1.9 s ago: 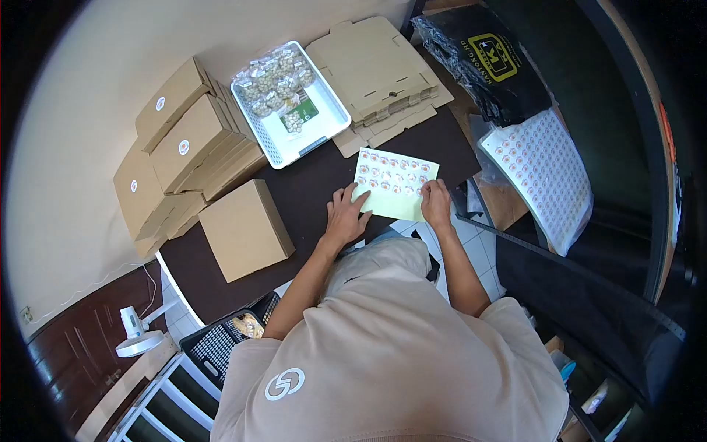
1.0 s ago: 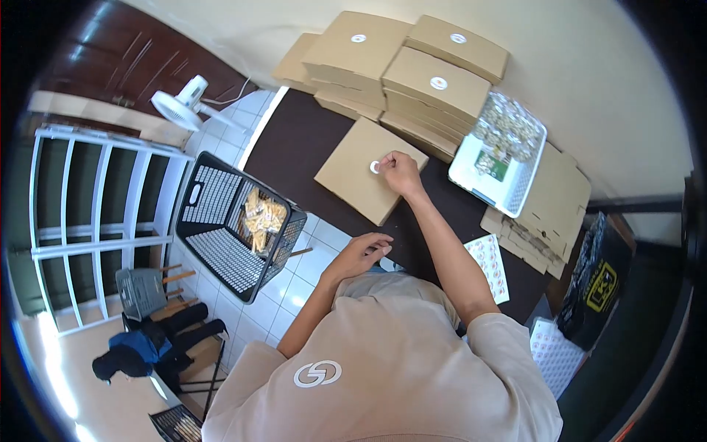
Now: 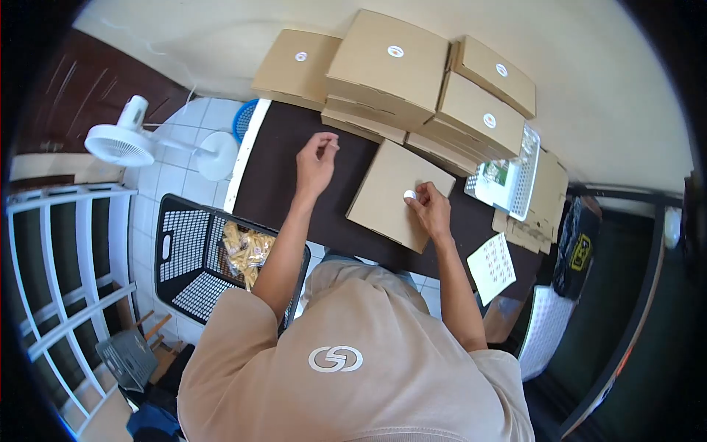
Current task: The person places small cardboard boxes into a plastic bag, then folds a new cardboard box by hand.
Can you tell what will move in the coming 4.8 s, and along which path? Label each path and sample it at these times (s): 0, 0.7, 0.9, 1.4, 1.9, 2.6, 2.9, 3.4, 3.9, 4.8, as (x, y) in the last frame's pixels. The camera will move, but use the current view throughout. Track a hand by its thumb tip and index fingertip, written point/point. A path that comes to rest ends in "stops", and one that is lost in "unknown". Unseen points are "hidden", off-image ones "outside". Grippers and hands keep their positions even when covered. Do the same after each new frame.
cardboard box: (400, 194) (404, 194) (394, 195) (236, 103) (298, 49) (293, 46) stops
black plastic bag: hidden hidden hidden hidden hidden hidden hidden hidden (569, 289) (548, 293)
pale green sticker sheet: (492, 269) (492, 269) (492, 269) (492, 269) (492, 269) (492, 269) (498, 270) (518, 272) stops
round white sticker: (410, 196) (412, 196) (403, 200) (233, 95) (302, 43) stops
left hand: (333, 141)/(335, 138) (371, 212)/(356, 185) (361, 218)/(346, 190) (197, 130)/(195, 121) (256, 60)/(254, 60) (244, 109)/(240, 112) (428, 204)/(424, 197) (545, 249)/(545, 244) (579, 284)/(566, 278) (550, 372)/(543, 362)
right hand: (409, 200)/(421, 194) (441, 202)/(461, 206) (409, 227)/(415, 228) (378, 202)/(381, 193) (432, 271)/(435, 272) (495, 304)/(491, 313) (502, 296)/(504, 297) (564, 300)/(568, 298) (571, 294)/(574, 290) (545, 270)/(534, 263)

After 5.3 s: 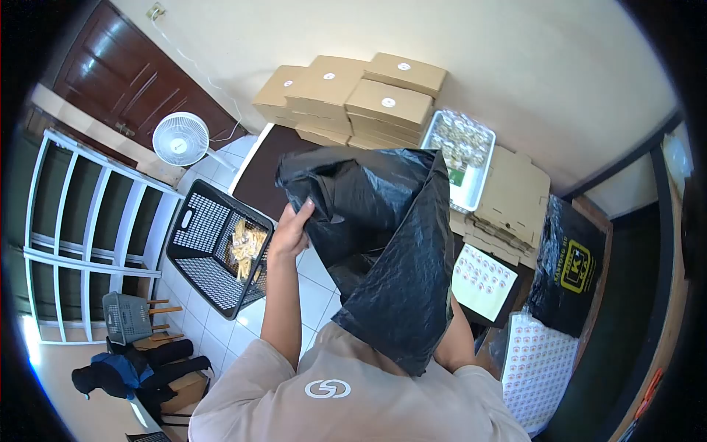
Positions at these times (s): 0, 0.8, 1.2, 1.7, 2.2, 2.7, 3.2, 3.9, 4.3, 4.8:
black plastic bag: (381, 243) (132, 234) (147, 230) (210, 230) (277, 252) (325, 247) (299, 301) (303, 285) (292, 288) (300, 284)
left hand: (309, 196)/(313, 182) (116, 214)/(120, 199) (125, 234)/(126, 242) (158, 207)/(155, 199) (267, 284)/(257, 269) (244, 222)/(247, 214) (215, 282)/(230, 275) (237, 262)/(239, 249) (218, 246)/(227, 235) (215, 247)/(227, 244)
right hand: (431, 226)/(421, 220) (182, 222)/(189, 208) (145, 225)/(149, 218) (317, 237)/(333, 233) (369, 272)/(371, 249) (379, 330)/(381, 312) (433, 317)/(439, 300) (413, 309)/(414, 288) (416, 303)/(415, 294) (437, 294)/(432, 289)

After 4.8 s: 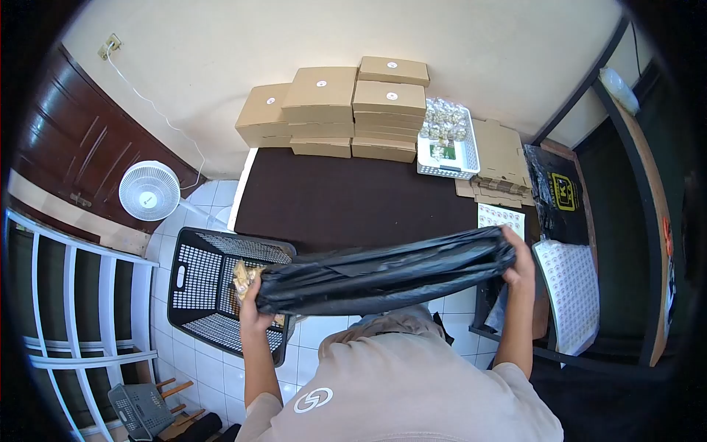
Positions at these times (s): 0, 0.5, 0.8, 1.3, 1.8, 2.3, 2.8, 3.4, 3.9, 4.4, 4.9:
black plastic bag: (384, 274) (375, 298) (376, 294) (311, 93) (352, 257) (358, 185) (354, 191) (352, 208) (353, 191) (346, 183) (346, 183)
left hand: (254, 280)/(265, 273) (301, 330)/(290, 293) (282, 298)/(283, 291) (170, 206)/(156, 187) (260, 243)/(261, 267) (282, 157)/(273, 174) (339, 198)/(337, 172) (326, 227)/(326, 196) (339, 164)/(342, 163) (294, 96)/(286, 106) (290, 90)/(283, 101)
right hand: (506, 227)/(498, 227) (458, 301)/(460, 268) (459, 271)/(460, 263) (502, 137)/(519, 97) (424, 228)/(435, 214) (442, 166)/(450, 155) (371, 185)/(371, 173) (383, 218)/(380, 195) (367, 171)/(379, 177) (366, 167)/(368, 174) (357, 177)/(355, 182)

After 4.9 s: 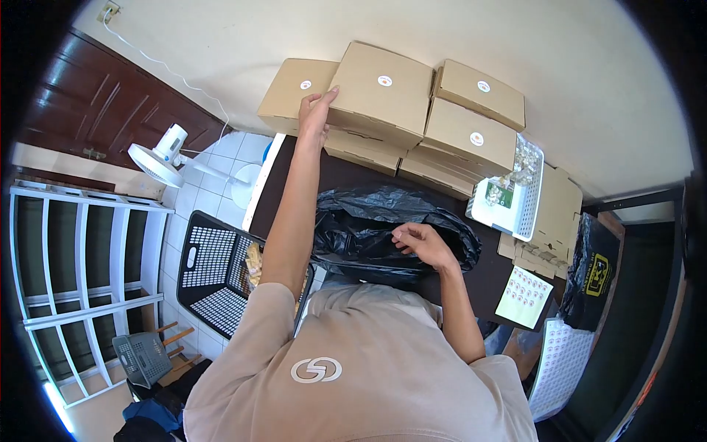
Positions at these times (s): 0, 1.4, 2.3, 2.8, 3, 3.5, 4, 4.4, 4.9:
cardboard box: (381, 90) (405, 257) (375, 225) stops
black plastic bag: (381, 234) (318, 229) (377, 263) (382, 269) (378, 270) (381, 256) (371, 250) (379, 262) (388, 267)
left hand: (331, 89)/(320, 99) (348, 266)/(350, 245) (342, 269)/(343, 256) (336, 274)/(338, 265) (332, 264)/(330, 254) (290, 188)/(289, 173) (282, 199)/(276, 183) (361, 219)/(362, 207) (316, 194)/(324, 177)
right hand: (397, 235)/(394, 235) (462, 225)/(446, 224) (416, 214)/(429, 213) (444, 277)/(442, 270) (443, 274)/(440, 269) (479, 223)/(478, 206) (468, 224)/(482, 201) (432, 224)/(431, 220) (425, 251)/(426, 252)

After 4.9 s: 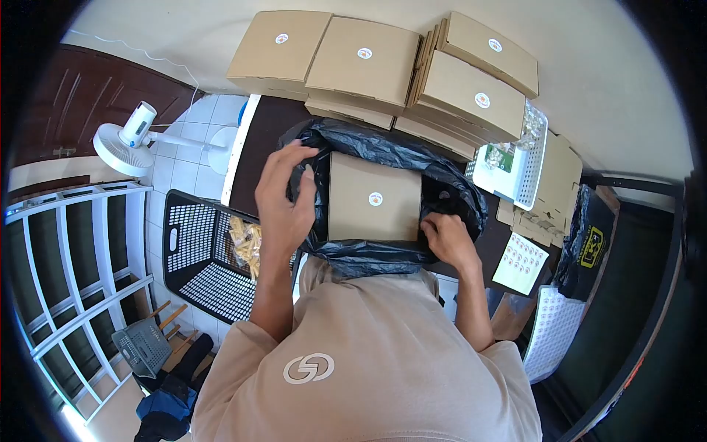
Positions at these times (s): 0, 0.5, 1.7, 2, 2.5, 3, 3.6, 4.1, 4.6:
cardboard box: (374, 199) (374, 199) (374, 199) (368, 195) (366, 196) (384, 210) stops
left hand: (303, 171)/(311, 151) (359, 180)/(371, 169) (438, 200)/(445, 197) (428, 198)/(431, 191) (428, 203)/(427, 197) (408, 219)/(415, 213) (329, 152)/(323, 169) (328, 76)/(315, 91) (324, 69)/(313, 88)
right hand: (426, 224)/(427, 224) (438, 196)/(448, 190) (446, 200)/(441, 195) (445, 206)/(440, 193) (482, 234)/(484, 231) (528, 279)/(532, 280) (541, 275)/(546, 284) (533, 222)/(535, 223) (522, 225)/(523, 225)

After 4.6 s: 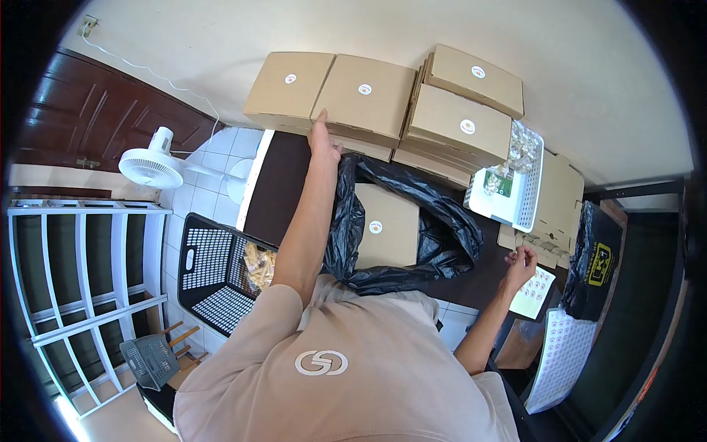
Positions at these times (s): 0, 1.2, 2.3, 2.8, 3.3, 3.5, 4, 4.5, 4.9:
cardboard box: (287, 84) (287, 84) (287, 84) (287, 84) (287, 85) (285, 85) (307, 79) (393, 169) (431, 207)
cardboard box: (363, 96) (388, 160) (373, 218) (379, 233) (382, 241) stops
black plastic bag: (398, 271) (398, 271) (374, 279) (361, 271) stops
round white sticker: (291, 78) (291, 78) (291, 78) (291, 78) (290, 79) (289, 79) (330, 79) (427, 195) (457, 242)
left hand: (326, 107)/(319, 124) (314, 204)/(302, 183) (290, 253)/(283, 218) (235, 194)/(242, 181) (257, 98)/(253, 111) (256, 100)/(251, 109) (247, 137)/(218, 128) (329, 243)/(286, 214) (366, 270)/(334, 240)
right hand: (521, 247)/(522, 247) (457, 211)/(470, 172) (392, 217)/(410, 195) (406, 233)/(418, 227) (309, 103)/(319, 107) (298, 102)/(320, 102) (338, 73)/(383, 69) (418, 193)/(474, 162) (447, 244)/(503, 211)

